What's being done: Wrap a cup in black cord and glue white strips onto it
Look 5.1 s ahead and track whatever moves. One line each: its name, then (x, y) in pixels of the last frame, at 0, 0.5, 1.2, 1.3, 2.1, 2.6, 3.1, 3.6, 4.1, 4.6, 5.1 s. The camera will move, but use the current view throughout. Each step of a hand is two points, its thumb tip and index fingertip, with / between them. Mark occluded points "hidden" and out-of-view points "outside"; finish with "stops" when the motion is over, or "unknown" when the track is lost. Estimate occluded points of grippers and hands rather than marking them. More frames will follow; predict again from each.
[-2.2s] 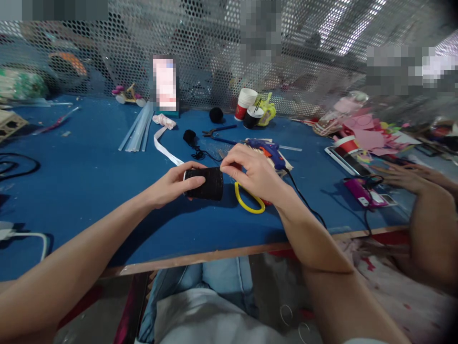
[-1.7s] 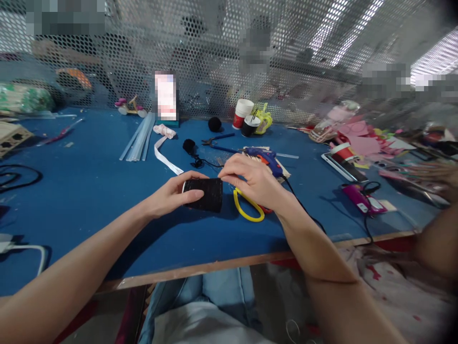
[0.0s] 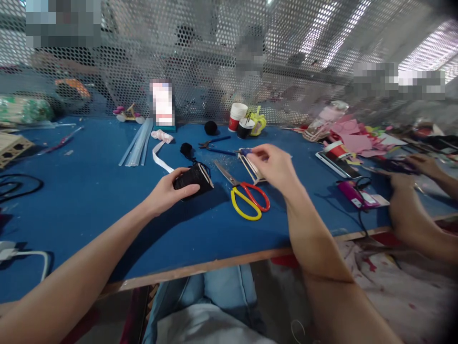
blue hot glue gun: (247, 153) (263, 148) (248, 181) (247, 182) (249, 184) (250, 184) (253, 181) (252, 184) (253, 185) (255, 179) (256, 177)
left hand: (199, 186)/(195, 174) (199, 186)/(195, 171) (192, 176)/(185, 169) (192, 176)/(185, 169) (192, 176)/(186, 169) (193, 177)/(186, 169) (194, 181)/(186, 168) (193, 179)/(186, 168) (193, 180)/(186, 169) (195, 184)/(188, 168) (196, 187)/(188, 168)
right hand: (248, 157)/(249, 153) (261, 161)/(267, 151) (238, 191)/(239, 189) (238, 192)/(240, 192) (239, 193)/(245, 195) (239, 194)/(244, 195) (242, 190)/(245, 190) (241, 193)/(243, 191) (241, 195)/(245, 193) (243, 189)/(246, 188) (244, 188)/(244, 183)

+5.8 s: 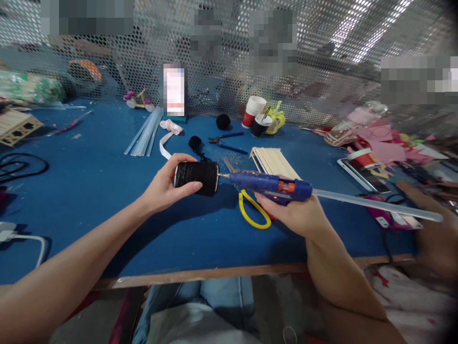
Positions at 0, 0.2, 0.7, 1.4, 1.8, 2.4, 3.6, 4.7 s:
paper cup wrapped in black cord: (198, 178) (198, 177) (198, 175) (205, 188) (208, 191) (209, 201) (213, 211) (215, 211)
blue hot glue gun: (273, 186) (271, 189) (279, 175) (272, 153) (276, 163) stops
black cord: (203, 157) (203, 157) (203, 157) (203, 157) (203, 157) (220, 170) stops
left hand: (201, 185)/(195, 164) (201, 183)/(194, 165) (201, 181)/(194, 164) (208, 197)/(209, 178) (212, 206)/(211, 182) (213, 205)/(213, 193) (216, 228)/(218, 202) (216, 229)/(222, 197)
right hand: (256, 195)/(259, 192) (255, 198)/(259, 197) (263, 188)/(263, 183) (273, 156)/(280, 168) (244, 169)/(239, 181) (225, 192)/(229, 187) (220, 186)/(226, 186) (222, 187)/(227, 186)

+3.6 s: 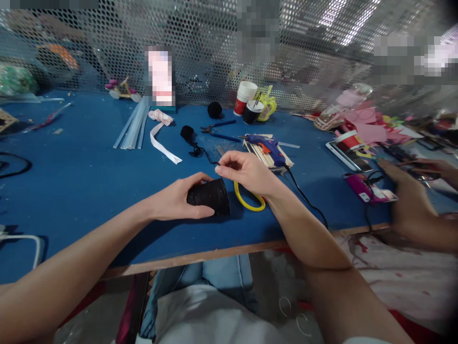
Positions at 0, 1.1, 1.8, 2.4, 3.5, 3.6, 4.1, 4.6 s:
paper cup wrapped in black cord: (210, 197) (211, 197) (212, 193) (206, 180) (206, 178) (206, 179) (210, 183) (212, 185)
left hand: (213, 212)/(214, 188) (214, 213)/(217, 183) (216, 214)/(220, 176) (211, 190)/(209, 158) (214, 193)/(205, 156) (214, 194)/(206, 157) (213, 201)/(213, 167) (214, 202)/(213, 166)
right hand: (215, 171)/(221, 171) (217, 172)/(221, 172) (219, 169)/(221, 169) (228, 153)/(223, 159) (219, 166)/(218, 175) (220, 163)/(216, 175) (229, 157)/(221, 157) (227, 153)/(208, 169)

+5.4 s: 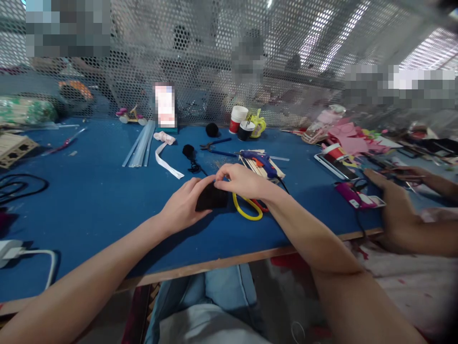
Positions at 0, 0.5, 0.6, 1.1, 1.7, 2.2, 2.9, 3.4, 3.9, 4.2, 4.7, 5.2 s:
paper cup wrapped in black cord: (213, 197) (211, 195) (210, 195) (207, 191) (201, 185) stops
blue hot glue gun: (260, 161) (260, 161) (260, 161) (264, 154) (254, 170) (254, 183) (254, 181) stops
left hand: (209, 208)/(214, 178) (211, 208)/(215, 180) (211, 207)/(215, 180) (209, 203)/(210, 176) (204, 197)/(206, 172) (205, 196)/(205, 174) (202, 195)/(206, 174) (200, 192)/(208, 175) (198, 191)/(209, 177) (198, 191)/(210, 179) (200, 192)/(211, 177) (201, 193)/(208, 174)
right hand: (217, 182)/(218, 186) (252, 145)/(250, 153) (269, 144)/(269, 151) (265, 164)/(269, 157) (246, 183)/(244, 183) (253, 193)/(244, 195) (249, 189)/(246, 192) (253, 190)/(246, 194) (252, 189)/(245, 193) (258, 185)/(244, 190) (255, 189)/(244, 194) (253, 188)/(246, 193)

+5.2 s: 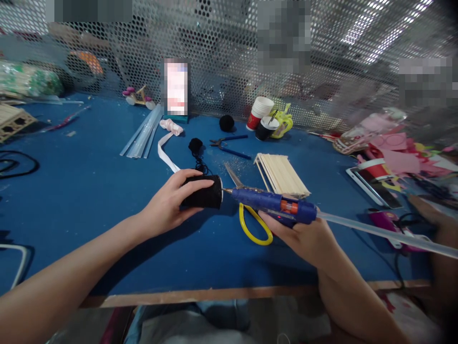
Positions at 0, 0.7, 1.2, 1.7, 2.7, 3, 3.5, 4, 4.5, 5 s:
paper cup wrapped in black cord: (203, 192) (200, 190) (198, 185) (198, 185) (204, 201) (205, 205) (207, 205) stops
blue hot glue gun: (276, 205) (276, 210) (298, 156) (269, 164) (296, 187) stops
black cord: (201, 165) (201, 165) (201, 165) (201, 165) (212, 171) (215, 172) (212, 176) (218, 179) stops
left hand: (201, 204)/(213, 183) (201, 204)/(208, 177) (200, 200)/(199, 168) (199, 200)/(196, 162) (207, 221)/(208, 171) (208, 225)/(211, 176) stops
right hand: (268, 214)/(257, 216) (265, 220)/(257, 217) (290, 164)/(294, 176) (272, 162)/(277, 163) (223, 177)/(219, 171) (226, 178)/(224, 170) (223, 179)/(219, 172) (226, 179)/(222, 173) stops

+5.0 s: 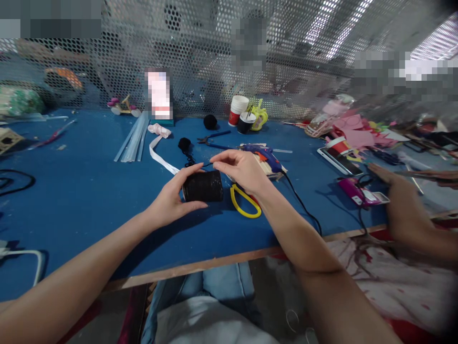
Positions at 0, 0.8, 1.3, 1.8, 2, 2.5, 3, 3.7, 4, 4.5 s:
paper cup wrapped in black cord: (203, 186) (194, 177) (192, 182) (193, 181) (194, 181) (202, 186) (211, 192) (214, 192) (207, 196) (206, 198)
black cord: (207, 164) (176, 155) (176, 155) (176, 155) (176, 155) (176, 155) (183, 173) (188, 175) (184, 176) (179, 163)
left hand: (206, 206)/(204, 165) (203, 192)/(189, 155) (203, 192)/(192, 155) (204, 196)/(190, 155) (205, 197)/(189, 154) (199, 189)/(191, 155) (191, 178)/(188, 177) (190, 178)/(185, 182) (187, 179)/(190, 167) (194, 192)/(195, 183)
right hand: (213, 164)/(211, 162) (202, 180)/(197, 167) (203, 180)/(198, 165) (208, 172)/(204, 178) (209, 170)/(206, 180) (210, 166)/(211, 176) (219, 162)/(217, 172) (224, 161)/(222, 175) (215, 171)/(218, 182) (212, 173)/(216, 183)

